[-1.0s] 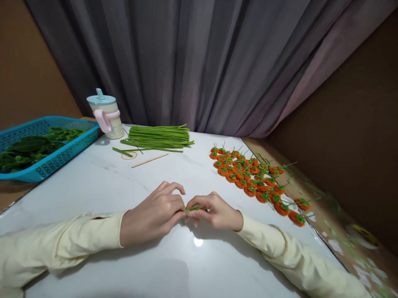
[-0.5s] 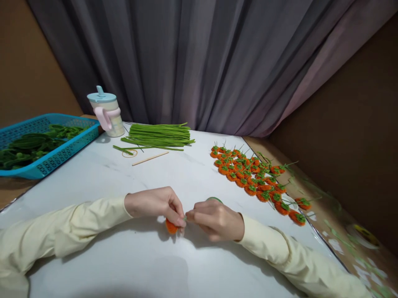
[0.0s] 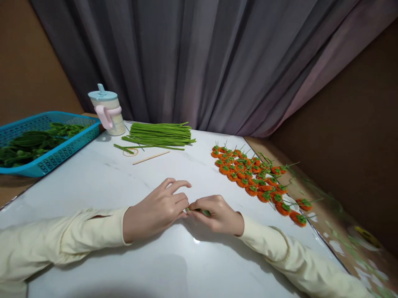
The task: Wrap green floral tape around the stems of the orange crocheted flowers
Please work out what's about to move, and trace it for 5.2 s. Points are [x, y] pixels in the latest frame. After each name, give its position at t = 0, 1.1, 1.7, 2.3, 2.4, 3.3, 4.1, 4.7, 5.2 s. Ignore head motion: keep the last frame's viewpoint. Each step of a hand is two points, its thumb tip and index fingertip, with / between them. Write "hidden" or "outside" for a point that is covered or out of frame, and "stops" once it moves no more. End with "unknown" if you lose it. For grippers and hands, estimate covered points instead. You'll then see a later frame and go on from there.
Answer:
left hand: [189, 210]/[184, 213] [180, 201]/[180, 210] [183, 201]/[179, 211] [180, 196]/[183, 208] [178, 200]/[177, 213] [179, 198]/[176, 212] [178, 199]/[174, 212] [181, 194]/[178, 208] [186, 197]/[182, 200]
right hand: [192, 210]/[189, 216] [191, 209]/[186, 208] [193, 211]/[185, 207] [194, 205]/[186, 201] [192, 208]/[185, 204] [195, 205]/[185, 208] [193, 208]/[185, 210] [194, 205]/[186, 206] [194, 201]/[186, 200]

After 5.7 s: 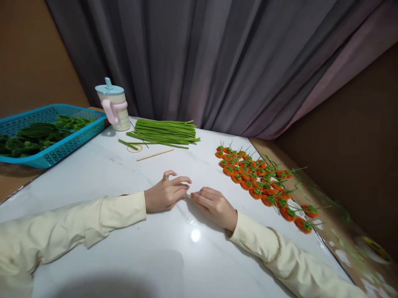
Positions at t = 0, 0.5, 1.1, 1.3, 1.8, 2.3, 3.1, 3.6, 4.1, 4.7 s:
left hand: [185, 191]/[185, 197] [186, 189]/[190, 193] [185, 192]/[184, 198] [187, 193]/[185, 197] [187, 193]/[185, 196] [185, 193]/[184, 198] [187, 194]/[184, 200] [192, 199]/[192, 198] [186, 196]/[196, 200] [186, 198]/[198, 199]
right hand: [194, 200]/[190, 200] [195, 199]/[192, 199] [195, 201]/[190, 200] [196, 200]/[191, 198] [198, 199]/[192, 197] [196, 201]/[191, 198] [195, 200]/[191, 198] [196, 201]/[192, 200] [195, 201]/[196, 208] [195, 201]/[198, 209]

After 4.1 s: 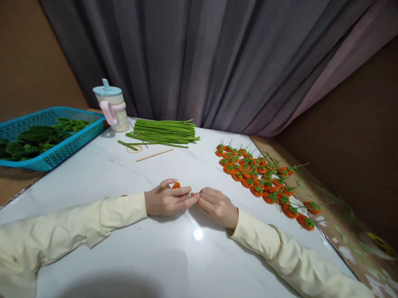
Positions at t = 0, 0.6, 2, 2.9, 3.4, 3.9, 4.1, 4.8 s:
orange crocheted flower with green stem: [176, 185] [176, 186] [169, 215] [169, 214] hidden hidden hidden hidden
left hand: [186, 196]/[197, 200] [187, 197]/[198, 198] [197, 199]/[200, 192] [197, 207]/[197, 188] [191, 200]/[194, 189] [197, 206]/[193, 192] [197, 204]/[194, 194] [190, 225]/[207, 218]
right hand: [195, 200]/[197, 207] [195, 200]/[199, 208] [192, 206]/[192, 211] [192, 206]/[194, 210] [192, 208]/[194, 211] [191, 206]/[189, 211] [191, 209]/[187, 214] [192, 228]/[191, 231]

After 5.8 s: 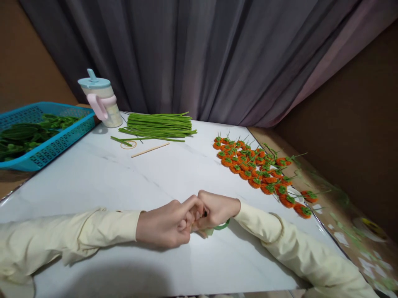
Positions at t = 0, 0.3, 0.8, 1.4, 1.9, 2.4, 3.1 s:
orange crocheted flower with green stem: hidden hidden hidden [182, 213] [189, 204] [191, 206] [194, 202]
left hand: [183, 231]/[198, 221] [184, 235]/[198, 223] [183, 250]/[201, 230] [199, 196]/[201, 185] [188, 168]/[194, 170] [195, 192]/[198, 179] [187, 188]/[192, 193]
right hand: [195, 229]/[203, 233] [195, 239]/[202, 237] [202, 250]/[200, 243] [198, 229]/[187, 213] [188, 210]/[176, 203] [190, 213]/[178, 207] [194, 201]/[179, 203]

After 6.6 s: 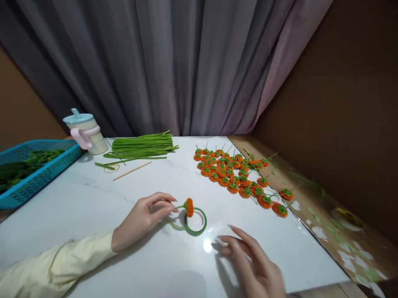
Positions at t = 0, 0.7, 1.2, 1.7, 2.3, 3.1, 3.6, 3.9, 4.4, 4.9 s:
orange crocheted flower with green stem: [188, 207] [179, 224] [174, 226] [174, 228] [174, 237] [178, 239] [172, 241] [171, 248] [177, 245] [172, 266]
left hand: [173, 205]/[176, 203] [161, 233]/[168, 230] [161, 233]/[165, 242] [160, 228]/[167, 227] [161, 236]/[169, 236] [156, 229]/[159, 242] [155, 220]/[154, 242] [157, 220]/[152, 245] [159, 222]/[157, 246] [149, 240]/[153, 249]

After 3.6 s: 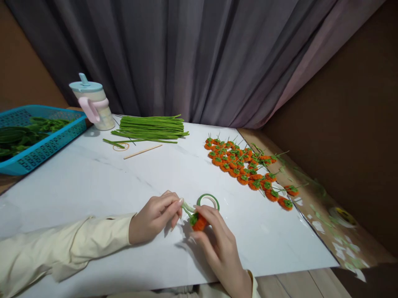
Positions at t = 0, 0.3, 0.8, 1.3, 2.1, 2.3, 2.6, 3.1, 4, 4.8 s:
orange crocheted flower with green stem: [198, 222] [196, 228] [204, 226] [203, 244] [206, 234] [208, 249] [220, 225] [199, 154] [178, 146] [174, 150]
left hand: [181, 201]/[178, 221] [183, 201]/[177, 224] [186, 204]/[182, 225] [179, 219]/[180, 227] [185, 216]/[182, 231] [184, 234]/[183, 238] [195, 225]/[190, 227] [189, 143]/[191, 156] [179, 143]/[181, 146] [182, 141]/[180, 148]
right hand: [197, 228]/[195, 209] [204, 224]/[199, 211] [197, 231]/[195, 221] [204, 224]/[201, 243] [198, 227]/[196, 235] [197, 233]/[201, 249] [209, 214]/[211, 225] [195, 161]/[192, 154] [181, 153]/[185, 156] [183, 152]/[186, 159]

